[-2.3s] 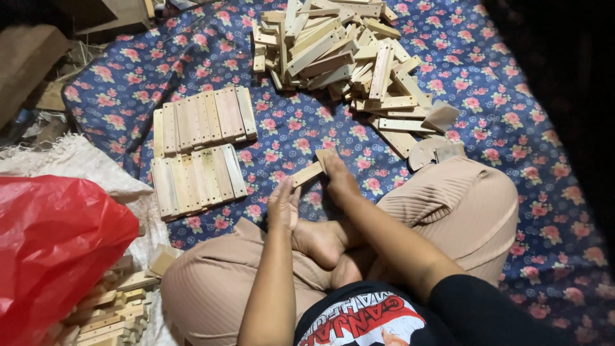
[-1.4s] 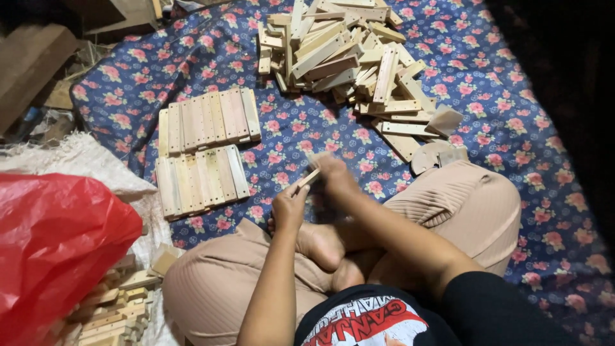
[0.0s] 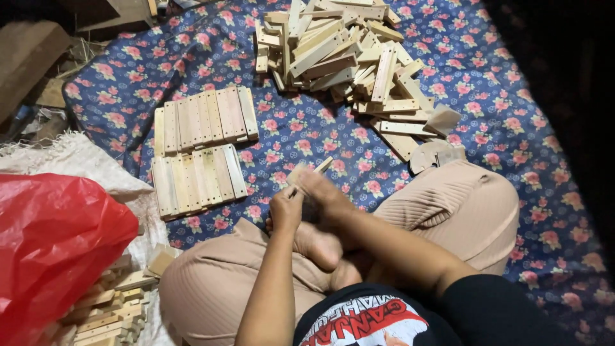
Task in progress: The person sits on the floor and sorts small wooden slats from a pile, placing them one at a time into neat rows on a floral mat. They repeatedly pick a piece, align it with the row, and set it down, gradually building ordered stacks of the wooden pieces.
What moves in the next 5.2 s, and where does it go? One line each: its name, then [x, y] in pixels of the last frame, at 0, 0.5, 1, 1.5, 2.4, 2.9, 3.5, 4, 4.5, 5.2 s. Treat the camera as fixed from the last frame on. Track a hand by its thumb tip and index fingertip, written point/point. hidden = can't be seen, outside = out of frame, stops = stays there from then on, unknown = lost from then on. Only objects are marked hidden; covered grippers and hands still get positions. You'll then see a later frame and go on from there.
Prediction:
pale wooden slat with holes: [315, 172] [309, 181] [315, 177] [306, 183] [262, 174] [213, 190] [208, 191] [178, 184] stops
pinkish wooden slat with holes: [381, 75] [381, 75] [381, 75] [381, 75] [381, 75] [381, 75] [381, 75] [381, 75] [398, 80] [319, 168]
small piece of sandpaper: [300, 176] [325, 161] [303, 175] [325, 167] [302, 177] [225, 189] [300, 163] [360, 142] [426, 92] [300, 179]
left hand: [301, 194]/[302, 190] [308, 194]/[303, 184] [303, 183]/[296, 181] [295, 186]/[293, 183] [249, 199]/[245, 196] [210, 217]/[205, 219] [203, 217]/[206, 224] [342, 162]/[334, 152] [387, 110]/[378, 104] [301, 186]/[295, 179]
right hand: [305, 190]/[293, 180] [330, 159]/[320, 160] [316, 199]/[301, 178] [322, 187]/[320, 168] [290, 164]/[299, 165] [215, 204]/[223, 190] [217, 213]/[224, 203] [363, 144]/[365, 139] [431, 97]/[431, 90] [316, 196]/[298, 176]

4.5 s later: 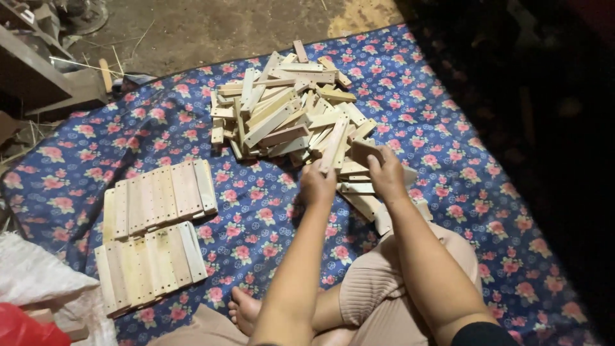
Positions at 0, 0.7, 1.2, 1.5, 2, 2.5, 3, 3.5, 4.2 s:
pinkish wooden slat with holes: [332, 146] [252, 257] [243, 261] [248, 249] [245, 256] [243, 256] [250, 254] stops
small piece of sandpaper: [364, 153] [238, 265] [262, 232] [235, 255] [268, 219] [258, 227] [232, 260] [252, 239] [270, 222]
left hand: [331, 170]/[323, 164] [244, 267]/[236, 260] [248, 273]/[214, 256] [246, 267]/[215, 249] [248, 269]/[214, 250] [248, 267]/[211, 249] [244, 271]/[215, 250] [249, 269]/[214, 249] [246, 258]/[243, 256]
right hand: [370, 158]/[369, 151] [258, 282]/[236, 263] [256, 256]/[257, 238] [235, 263]/[225, 260] [271, 242]/[262, 220] [256, 227]/[248, 242] [238, 301]/[227, 268] [255, 238]/[248, 248] [276, 239]/[266, 218]

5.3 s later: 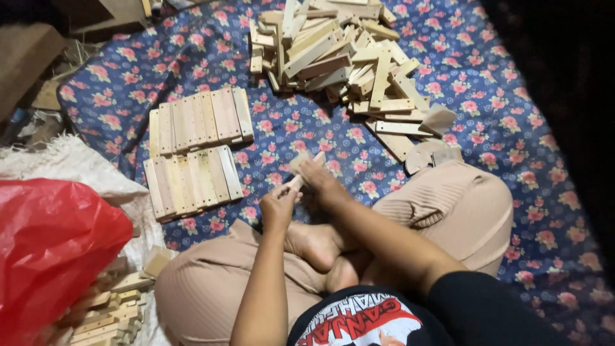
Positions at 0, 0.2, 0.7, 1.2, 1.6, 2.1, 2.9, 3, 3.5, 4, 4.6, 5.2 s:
small piece of sandpaper: [301, 163] [309, 157] [291, 179] [327, 151] [297, 173] [305, 168] [303, 169] [322, 160] [316, 162] [306, 166] [318, 156] [298, 178]
left hand: [296, 191]/[294, 186] [298, 190]/[295, 186] [292, 198]/[294, 190] [302, 190]/[296, 179] [298, 184]/[289, 176] [287, 183]/[285, 175] [287, 184]/[285, 178] [289, 185]/[287, 179] [290, 182]/[288, 177] [290, 182]/[289, 177] [305, 183]/[301, 181] [300, 196]/[299, 193]
right hand: [310, 190]/[300, 167] [321, 184]/[307, 157] [301, 198]/[287, 183] [341, 171]/[324, 145] [298, 199]/[294, 175] [311, 171]/[298, 175] [307, 174]/[301, 163] [328, 173]/[320, 156] [303, 161]/[313, 165] [304, 175]/[301, 167] [324, 171]/[313, 156] [296, 205]/[288, 189]

